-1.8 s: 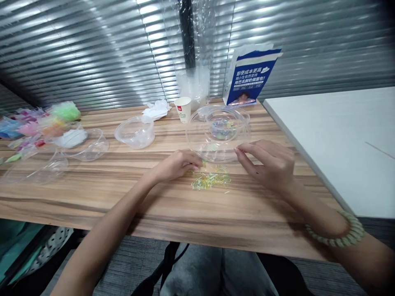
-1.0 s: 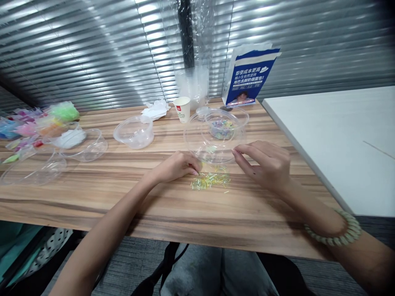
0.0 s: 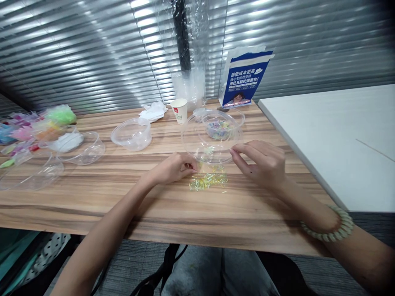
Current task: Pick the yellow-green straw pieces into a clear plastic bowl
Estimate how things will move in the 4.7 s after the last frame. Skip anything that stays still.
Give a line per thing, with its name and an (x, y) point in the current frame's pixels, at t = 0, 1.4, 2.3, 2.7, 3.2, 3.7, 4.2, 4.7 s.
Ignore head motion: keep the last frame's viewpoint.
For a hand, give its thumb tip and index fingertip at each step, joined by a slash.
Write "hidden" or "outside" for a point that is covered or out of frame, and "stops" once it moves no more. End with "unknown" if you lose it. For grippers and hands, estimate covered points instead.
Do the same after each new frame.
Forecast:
clear plastic bowl: (211, 138) (201, 149) (201, 150) (207, 145) (216, 133) (216, 132) (209, 142) (202, 148)
left hand: (193, 170)/(198, 173) (200, 165)/(198, 163) (198, 162)/(203, 161) (197, 160)/(202, 159) (201, 172)/(204, 176) (198, 170)/(202, 175) (197, 159)/(200, 160) (193, 156)/(196, 157)
right hand: (234, 151)/(233, 154) (224, 165)/(222, 165) (224, 164)/(222, 166) (228, 156)/(228, 159) (236, 149)/(234, 150) (237, 149)/(234, 149) (229, 155)/(229, 157) (224, 165)/(221, 165)

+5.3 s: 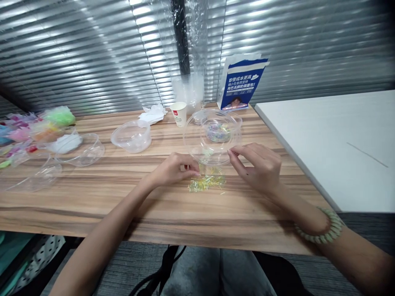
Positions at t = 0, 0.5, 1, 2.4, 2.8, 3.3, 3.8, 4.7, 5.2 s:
left hand: (200, 174)/(200, 174) (194, 177)/(197, 181) (189, 165)/(191, 165) (198, 189)/(199, 184) (189, 182)/(197, 183) (184, 174)/(190, 176) (187, 185)/(193, 182) (179, 194)/(188, 169) (179, 197)/(190, 178)

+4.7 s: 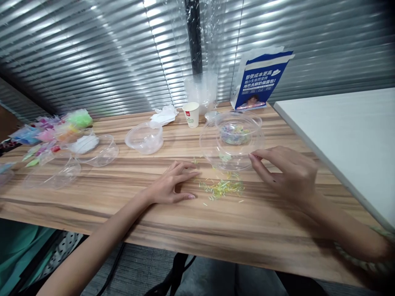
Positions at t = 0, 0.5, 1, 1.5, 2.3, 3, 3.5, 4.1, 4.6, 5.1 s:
clear plastic bowl: (230, 142) (232, 142) (231, 142) (230, 143) (230, 143) (229, 143) (225, 147) (224, 150) (223, 151) (221, 154)
left hand: (193, 198)/(202, 172) (193, 202)/(204, 181) (191, 198)/(202, 179) (189, 186)/(199, 181) (196, 185)/(203, 180) (193, 186)/(203, 175) (193, 191)/(200, 183) (195, 183)/(195, 186) (197, 168)/(196, 170) (217, 169)/(216, 166)
right hand: (254, 157)/(254, 160) (253, 156)/(254, 159) (253, 156)/(253, 158) (253, 157)/(252, 160) (252, 156)/(251, 158) (251, 157)/(250, 160) (249, 160)/(248, 163) (247, 162)/(246, 165) (247, 163)/(246, 164) (250, 169)/(249, 170)

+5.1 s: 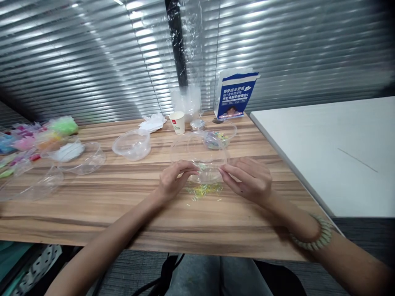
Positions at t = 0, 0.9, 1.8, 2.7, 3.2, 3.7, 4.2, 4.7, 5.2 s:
clear plastic bowl: (200, 160) (209, 150) (203, 157) (207, 152) (205, 154) (205, 154) (198, 161) (203, 157) (204, 154)
left hand: (197, 173)/(195, 170) (181, 178)/(182, 179) (186, 173)/(188, 174) (187, 186)/(191, 187) (190, 187)/(192, 190) (186, 180)/(187, 184) (184, 171)/(187, 174) (184, 178)/(192, 176) (187, 183)/(188, 189)
right hand: (223, 171)/(222, 172) (228, 162)/(227, 165) (223, 167)/(219, 169) (227, 163)/(224, 166) (225, 163)/(224, 166) (224, 164)/(223, 166) (218, 172)/(217, 175) (221, 168)/(220, 169) (224, 164)/(223, 166)

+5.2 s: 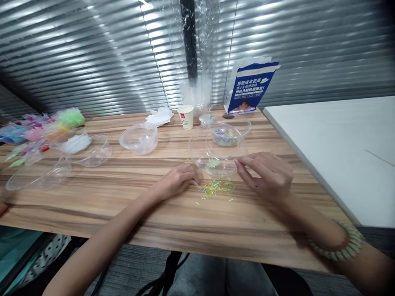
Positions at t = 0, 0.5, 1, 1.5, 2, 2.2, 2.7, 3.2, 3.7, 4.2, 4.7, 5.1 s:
clear plastic bowl: (217, 150) (215, 153) (219, 151) (226, 143) (223, 145) (224, 145) (225, 143) (212, 158) (212, 157) (229, 141) (226, 142) (224, 144)
left hand: (196, 180)/(197, 187) (205, 157)/(210, 162) (204, 168)/(210, 168) (198, 177)/(200, 181) (199, 178)/(201, 183) (199, 178)/(202, 184) (185, 155)/(183, 156) (194, 167)/(197, 169) (176, 151)/(179, 138) (186, 162)/(190, 159) (186, 163)/(192, 151) (194, 167)/(203, 155)
right hand: (238, 163)/(238, 165) (238, 166)/(236, 168) (240, 162)/(239, 163) (248, 157)/(246, 160) (244, 159)/(244, 162) (244, 159)/(244, 162) (246, 159)/(246, 161) (233, 171)/(232, 174) (235, 169)/(234, 171) (249, 155)/(247, 157) (247, 156)/(246, 156) (244, 156)/(244, 155)

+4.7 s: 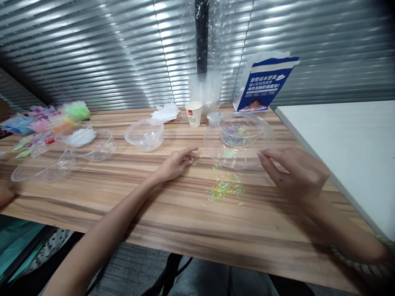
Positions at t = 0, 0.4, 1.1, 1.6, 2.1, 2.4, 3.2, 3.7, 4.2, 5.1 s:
clear plastic bowl: (238, 141) (235, 144) (237, 141) (240, 138) (246, 133) (244, 135) (242, 139) stops
left hand: (193, 161)/(199, 149) (202, 166)/(211, 154) (193, 148)/(203, 145) (211, 166)/(221, 166) (210, 169)/(214, 169) (204, 189)/(213, 188) (212, 196)/(214, 185) (212, 197)/(214, 193) (207, 207)/(214, 190) (216, 203)/(216, 194)
right hand: (262, 157)/(261, 157) (257, 157)/(257, 156) (255, 157)/(257, 154) (260, 155)/(261, 154) (268, 150)/(268, 151) (267, 151)/(268, 153) (266, 153)/(264, 154) (263, 153)/(263, 155) stops

